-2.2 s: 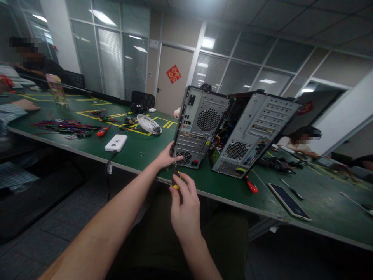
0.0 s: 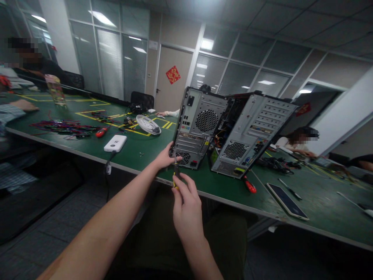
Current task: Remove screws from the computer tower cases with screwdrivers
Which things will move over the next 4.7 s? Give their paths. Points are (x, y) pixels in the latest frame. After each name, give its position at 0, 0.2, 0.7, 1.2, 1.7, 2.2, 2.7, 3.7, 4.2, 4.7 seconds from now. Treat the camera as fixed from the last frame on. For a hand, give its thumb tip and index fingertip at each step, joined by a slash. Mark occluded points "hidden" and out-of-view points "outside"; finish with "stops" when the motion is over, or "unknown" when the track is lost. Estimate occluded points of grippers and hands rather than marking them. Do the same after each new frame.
right hand: (178, 188)/(171, 176) (176, 188)/(170, 176) (180, 185)/(177, 174) (175, 186)/(173, 175) (174, 185)/(173, 177) (175, 177)/(174, 168) (175, 178)/(175, 168) (175, 177)/(175, 167) stops

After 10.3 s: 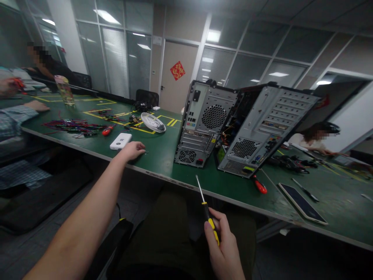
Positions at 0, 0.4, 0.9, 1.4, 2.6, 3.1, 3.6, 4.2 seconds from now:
yellow and black screwdriver: (206, 209) (213, 212) (216, 217) (218, 218) (221, 215) (221, 216) (215, 216) (213, 209)
small metal screw: (145, 150) (144, 149) (192, 167) (203, 174) (206, 181) (206, 182) (204, 180) (205, 176)
left hand: (148, 150)/(145, 148) (146, 148)/(143, 149) (193, 163)/(188, 164) (206, 175)/(202, 172) (208, 181)/(206, 181) (209, 182)/(206, 183) (208, 180)/(206, 182) (208, 176)/(206, 175)
right hand: (206, 220)/(206, 211) (214, 226)/(213, 215) (218, 231)/(216, 218) (219, 232)/(218, 217) (223, 231)/(221, 216) (224, 230)/(221, 216) (218, 230)/(216, 216) (215, 223)/(214, 211)

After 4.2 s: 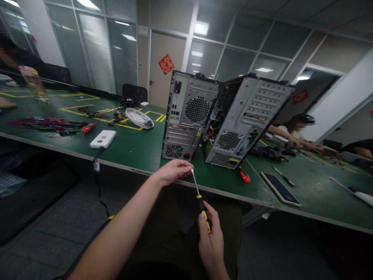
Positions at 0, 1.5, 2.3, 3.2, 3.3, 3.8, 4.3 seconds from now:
yellow and black screwdriver: (200, 201) (197, 176) (197, 175) stops
small metal screw: (192, 169) (194, 151) stops
left hand: (195, 169)/(193, 169) (194, 149)/(195, 152) stops
right hand: (202, 214)/(202, 202) (196, 183)/(196, 176) (195, 182)/(195, 174) (194, 181)/(194, 173) stops

